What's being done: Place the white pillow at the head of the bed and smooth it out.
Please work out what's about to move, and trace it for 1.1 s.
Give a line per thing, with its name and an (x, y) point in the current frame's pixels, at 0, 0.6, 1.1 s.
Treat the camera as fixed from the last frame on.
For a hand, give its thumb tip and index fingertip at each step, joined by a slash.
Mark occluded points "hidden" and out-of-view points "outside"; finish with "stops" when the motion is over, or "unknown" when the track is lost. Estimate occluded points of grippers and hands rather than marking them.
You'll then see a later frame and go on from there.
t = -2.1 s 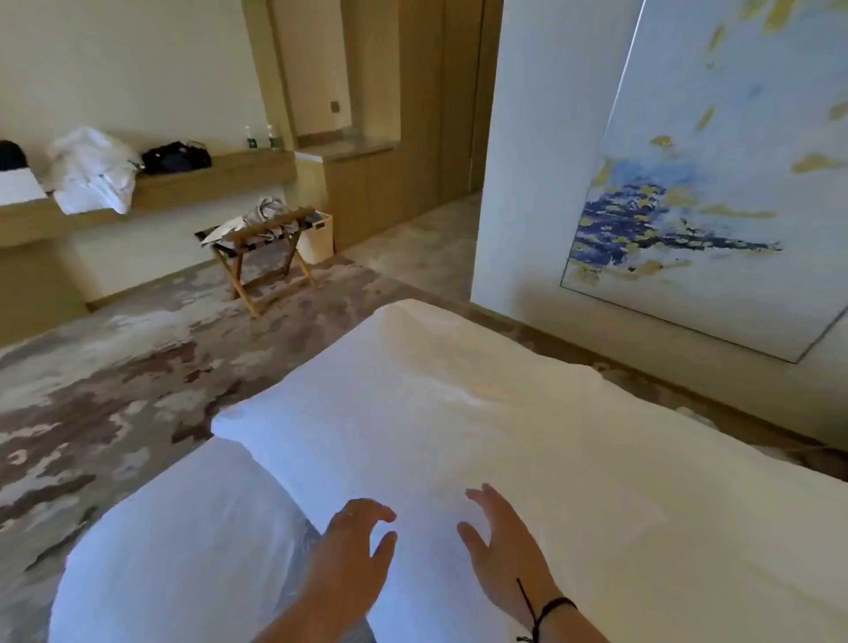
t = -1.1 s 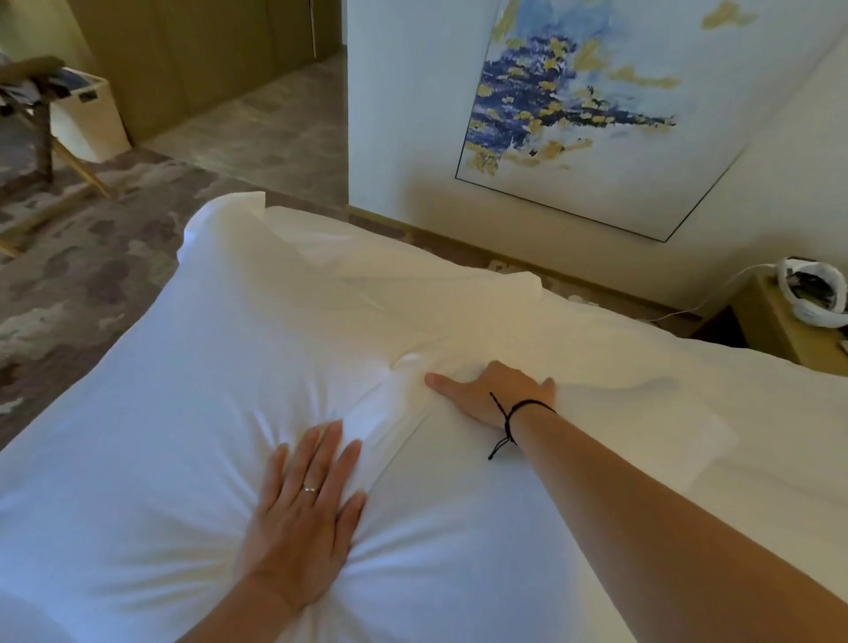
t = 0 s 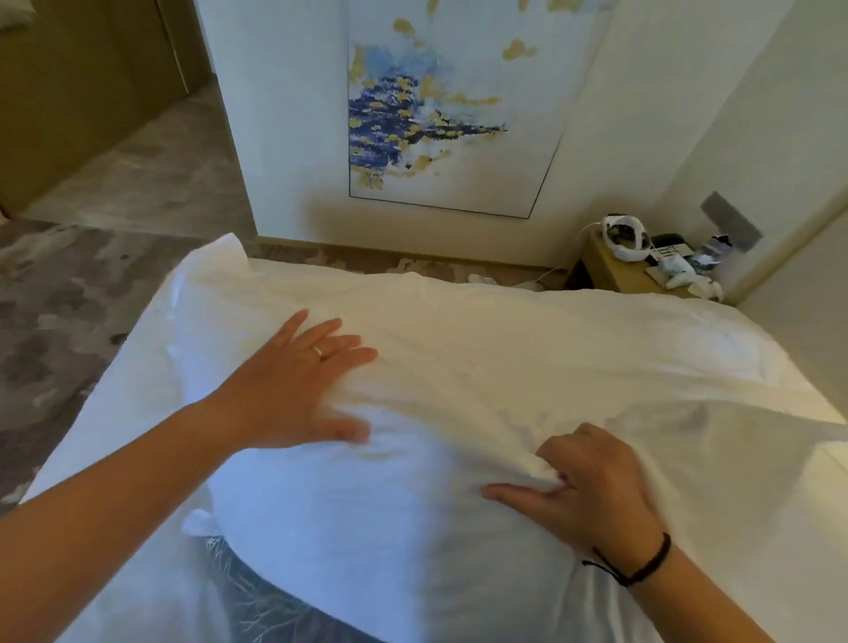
large white pillow: (450, 491) (455, 517) (457, 529)
left hand: (364, 428)/(370, 353) (467, 549)/(464, 468) (460, 560)/(474, 484)
right hand: (489, 491)/(555, 483) (570, 606)/(587, 548) (545, 617)/(563, 522)

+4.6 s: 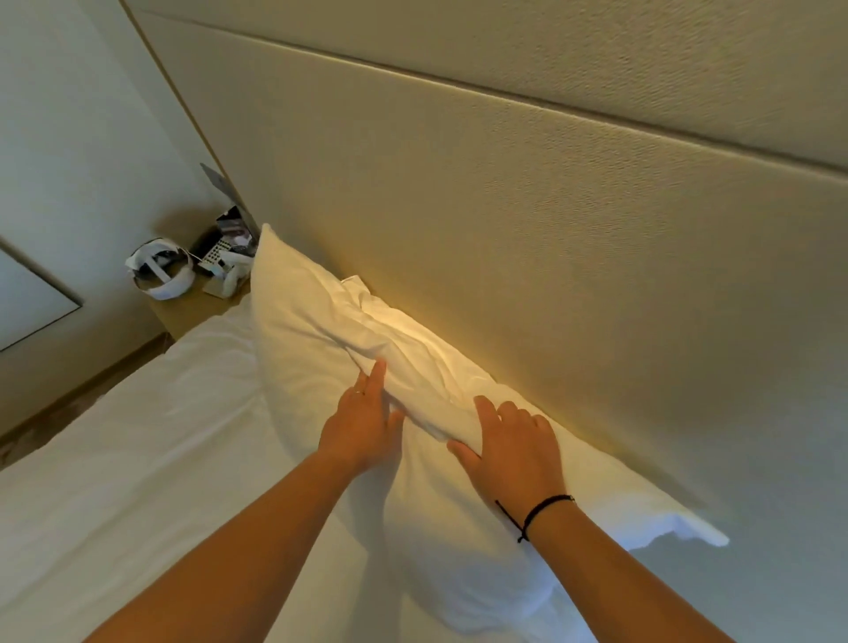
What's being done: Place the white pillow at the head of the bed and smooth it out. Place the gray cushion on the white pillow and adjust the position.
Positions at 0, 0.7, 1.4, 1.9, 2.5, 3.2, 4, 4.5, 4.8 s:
large white pillow: (431, 451) outside stops
left hand: (413, 398)/(384, 359) outside unknown
right hand: (451, 438)/(480, 401) outside unknown

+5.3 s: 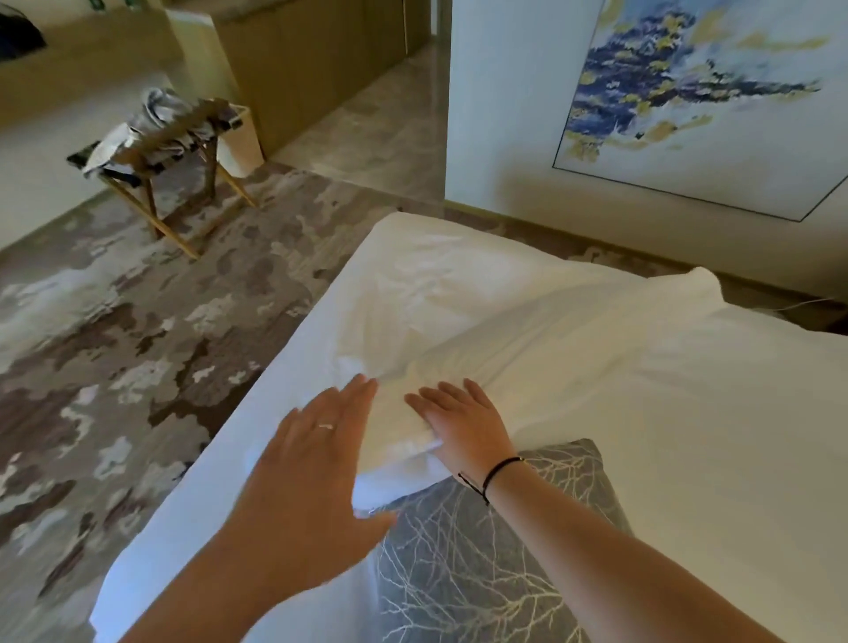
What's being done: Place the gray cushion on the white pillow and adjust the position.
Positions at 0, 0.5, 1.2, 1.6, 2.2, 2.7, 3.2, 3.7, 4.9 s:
thin white pillow: (510, 371) (469, 381) (468, 415) (636, 504) outside outside outside hidden hidden
left hand: (393, 511)/(366, 379) (413, 463)/(386, 425) (371, 510)/(382, 475) (465, 494)/(477, 484) outside outside outside unknown
right hand: (431, 446)/(410, 398) (531, 393)/(498, 338) (578, 404)/(568, 403) (832, 543)/outside outside outside outside unknown

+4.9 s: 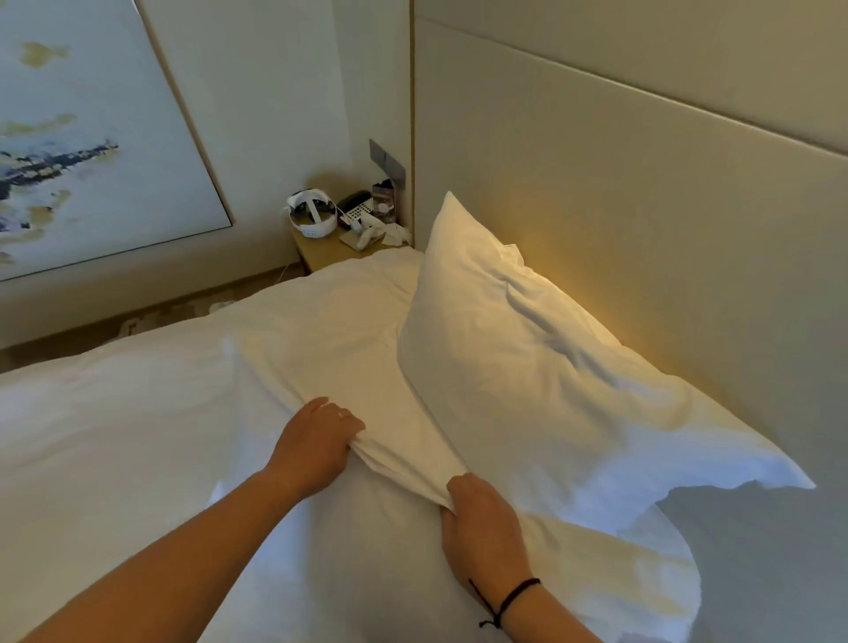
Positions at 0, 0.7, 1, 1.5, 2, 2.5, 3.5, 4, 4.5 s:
thin white pillow: (411, 524) (416, 444) (416, 444) (329, 517) (420, 429) (427, 433) (424, 438) (438, 428) (438, 428)
left hand: (333, 447)/(353, 433) (419, 420)/(391, 388) (344, 490)/(321, 468) (277, 562)/(278, 587) (456, 407)/(453, 410) (426, 359)/(377, 365) (446, 376)/(428, 361) (248, 589)/(241, 573) outside
right hand: (445, 499)/(446, 496) (440, 465)/(450, 440) (403, 568)/(417, 517) (357, 539)/(374, 488) (437, 461)/(459, 412) (478, 460)/(482, 405) (514, 442)/(501, 405) (327, 560)/(322, 520) outside

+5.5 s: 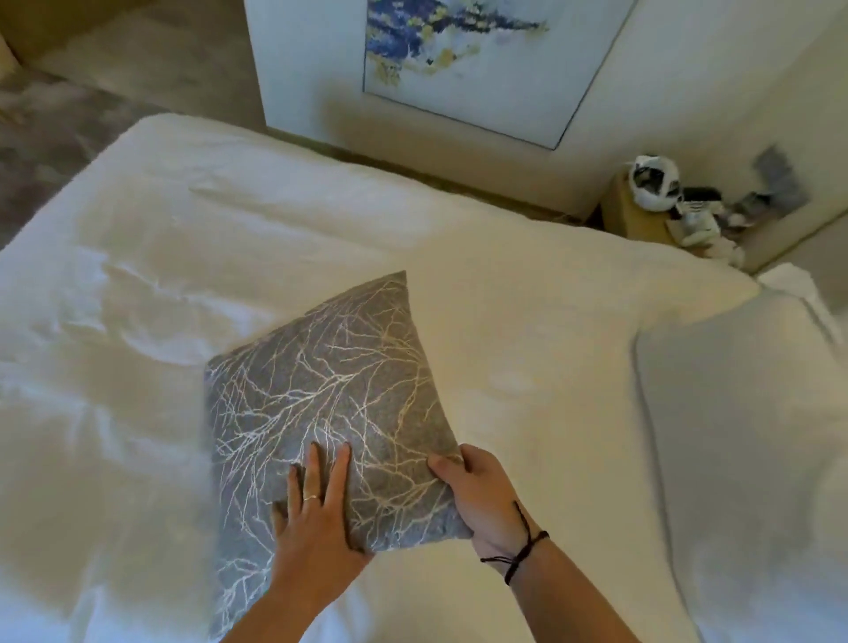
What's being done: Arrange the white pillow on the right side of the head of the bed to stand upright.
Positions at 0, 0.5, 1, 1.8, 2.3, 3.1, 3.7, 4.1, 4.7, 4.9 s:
thin white pillow: (749, 464) (749, 464) (749, 464) (842, 504) outside stops
gray branch-patterned cushion: (325, 424) (766, 450) (778, 477) (787, 462) (841, 379) stops
left hand: (389, 546)/(340, 449) (800, 594)/(772, 472) outside outside outside outside outside outside outside outside
right hand: (429, 459)/(427, 474) outside outside outside outside outside outside outside outside outside

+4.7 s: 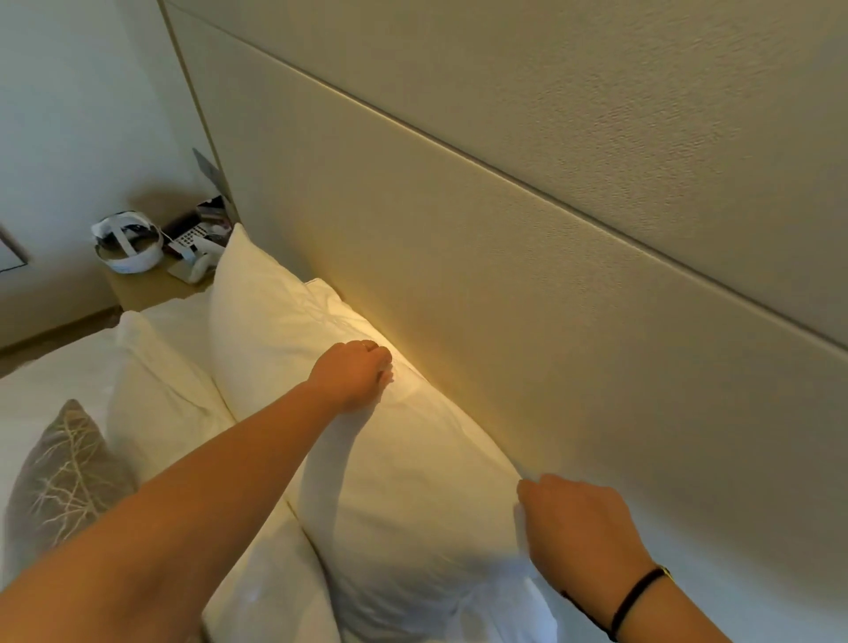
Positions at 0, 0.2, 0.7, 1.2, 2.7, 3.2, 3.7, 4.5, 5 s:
large white pillow: (371, 437) (351, 441) (327, 397) (311, 378) (333, 385) (342, 395) (354, 409) (346, 413) (346, 413)
thin white pillow: (186, 418) (186, 418) (186, 418) (186, 418) (186, 418) (186, 418) (186, 418) (238, 509) (218, 495)
left hand: (390, 368)/(386, 362) (358, 358)/(357, 351) (304, 300)/(307, 303) (277, 248)/(279, 248) (284, 245)/(275, 259) (325, 328)/(357, 312) (369, 336)/(372, 334) (201, 454)/(236, 430) (182, 433)/(186, 434)
right hand: (525, 503)/(522, 510) (431, 439)/(424, 429) (341, 349)/(341, 332) (347, 334)/(330, 331) (366, 368)/(382, 367) (409, 438)/(439, 404) (527, 484)/(557, 508) (251, 605)/(299, 529) (260, 568)/(275, 568)

